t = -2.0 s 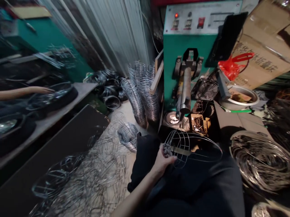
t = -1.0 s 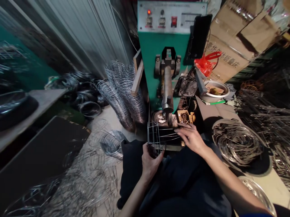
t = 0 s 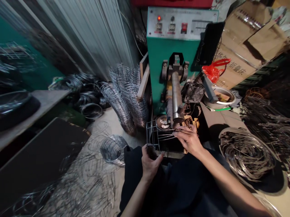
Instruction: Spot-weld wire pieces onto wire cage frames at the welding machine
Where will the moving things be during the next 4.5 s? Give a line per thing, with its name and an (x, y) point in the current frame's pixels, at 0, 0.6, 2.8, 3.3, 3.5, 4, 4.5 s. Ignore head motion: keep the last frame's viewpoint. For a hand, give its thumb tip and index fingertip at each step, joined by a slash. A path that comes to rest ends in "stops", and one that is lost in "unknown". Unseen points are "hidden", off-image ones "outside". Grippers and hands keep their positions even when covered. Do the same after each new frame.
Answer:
wire cage frame with long loops: (158, 136) (157, 132) (164, 146) (165, 146) (162, 144) (159, 137) (157, 135)
left hand: (162, 152)/(152, 145) (161, 146)/(151, 139) (167, 161)/(154, 148) (168, 160)/(155, 148) (166, 159)/(153, 146) (163, 150)/(150, 139) (161, 147)/(149, 136)
right hand: (177, 136)/(173, 135) (179, 129)/(177, 130) (258, 213)/outside (195, 148)/(190, 145) (184, 146)/(178, 143) (178, 138)/(174, 137) (177, 135)/(172, 134)

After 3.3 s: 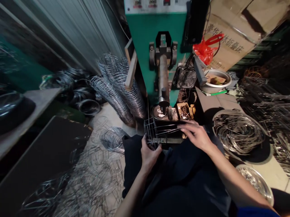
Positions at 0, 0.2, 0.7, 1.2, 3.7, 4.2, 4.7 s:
wire cage frame with long loops: (156, 131) (154, 130) (150, 124) (148, 122) hidden hidden hidden
wire cage frame: hidden hidden hidden hidden hidden (154, 138) (151, 132)
left hand: (160, 143)/(148, 134) (158, 142)/(146, 132) (155, 135)/(143, 126) (153, 132)/(141, 124) unknown
right hand: (183, 129)/(179, 128) (174, 130)/(169, 128) (168, 123)/(164, 122) (166, 120)/(162, 119) (230, 141)/(231, 139) unknown

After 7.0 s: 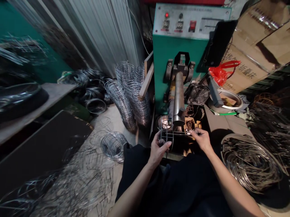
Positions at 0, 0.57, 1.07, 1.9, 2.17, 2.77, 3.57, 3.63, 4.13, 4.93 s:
wire cage frame: (166, 135) (166, 133) (167, 132) (167, 145) (165, 144) (165, 140) (166, 138) (166, 138) (166, 139) (166, 180)
U-shaped wire piece: (181, 133) (179, 133) (182, 140) (188, 153) (179, 149) (179, 143) (180, 140) (180, 140) (180, 140) hidden
U-shaped wire piece: hidden hidden hidden (192, 148) (179, 142) (178, 135) (178, 133) (178, 132) (180, 132) hidden
left hand: (171, 141)/(163, 130) (171, 141)/(162, 130) (172, 141)/(165, 132) (171, 160)/(161, 146) (170, 160)/(161, 145) (170, 152)/(161, 140) (170, 148)/(162, 137) (170, 148)/(162, 137) (171, 148)/(163, 137) (163, 203)/(160, 181)
right hand: (190, 130)/(198, 137) (190, 130)/(194, 137) (237, 166)/(237, 165) (210, 140)/(214, 149) (187, 141)/(196, 149) (184, 135)/(193, 142) (184, 131)/(192, 138) (184, 131)/(192, 138) (188, 131)/(195, 138) (192, 168)/(191, 163)

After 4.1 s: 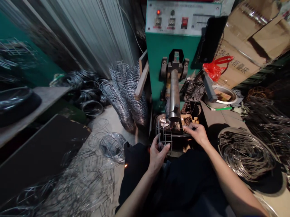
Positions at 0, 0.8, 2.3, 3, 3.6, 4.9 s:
wire cage frame: (164, 136) (167, 175) (166, 140) (167, 136) (168, 137) (166, 130)
left hand: (169, 144)/(161, 135) (164, 196)/(160, 176) (165, 144)/(156, 131) (167, 139)/(158, 128) (169, 142)/(160, 130) (168, 134)/(160, 124)
right hand: (185, 127)/(192, 133) (191, 162)/(190, 158) (188, 128)/(195, 133) (189, 125)/(195, 130) (189, 131)/(191, 135) (185, 125)/(190, 129)

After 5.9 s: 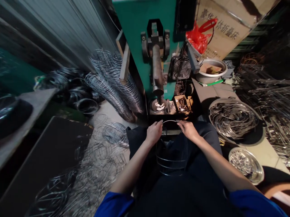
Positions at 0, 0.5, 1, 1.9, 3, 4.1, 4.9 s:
wire cage frame: (172, 158) (172, 155) (171, 152) (171, 150) (175, 135) (156, 122) (150, 118)
left hand: (162, 126)/(164, 121) (158, 118)/(159, 120) (154, 112)/(156, 115) (151, 110)/(154, 113) (160, 140)/(161, 135) (160, 134)/(150, 131) (155, 128)/(145, 126)
right hand: (179, 124)/(176, 123) (171, 116)/(171, 118) (169, 110)/(168, 111) (167, 107)/(167, 110) (191, 112)/(187, 111) (224, 126)/(222, 125) (169, 115)/(163, 114)

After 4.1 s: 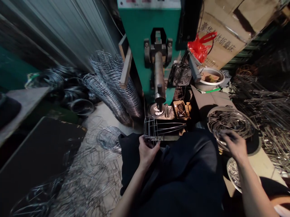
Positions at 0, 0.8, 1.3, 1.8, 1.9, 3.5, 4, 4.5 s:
wire cage frame: (155, 129) (149, 124) (146, 121) (145, 120) (145, 120) (157, 133) (157, 131) (152, 129)
left hand: (159, 141)/(149, 138) (154, 135)/(144, 132) (152, 131)/(142, 129) (151, 130)/(141, 128) (151, 128)/(141, 127) (160, 148)/(154, 144) (159, 142)/(149, 141) (156, 141)/(146, 139)
right hand: (223, 136)/(221, 134) (169, 122)/(163, 120) (164, 119)/(161, 119) (163, 116)/(160, 116) (166, 114)/(164, 115) (183, 148)/(179, 145) (230, 169)/(236, 175) (233, 145)/(228, 144)

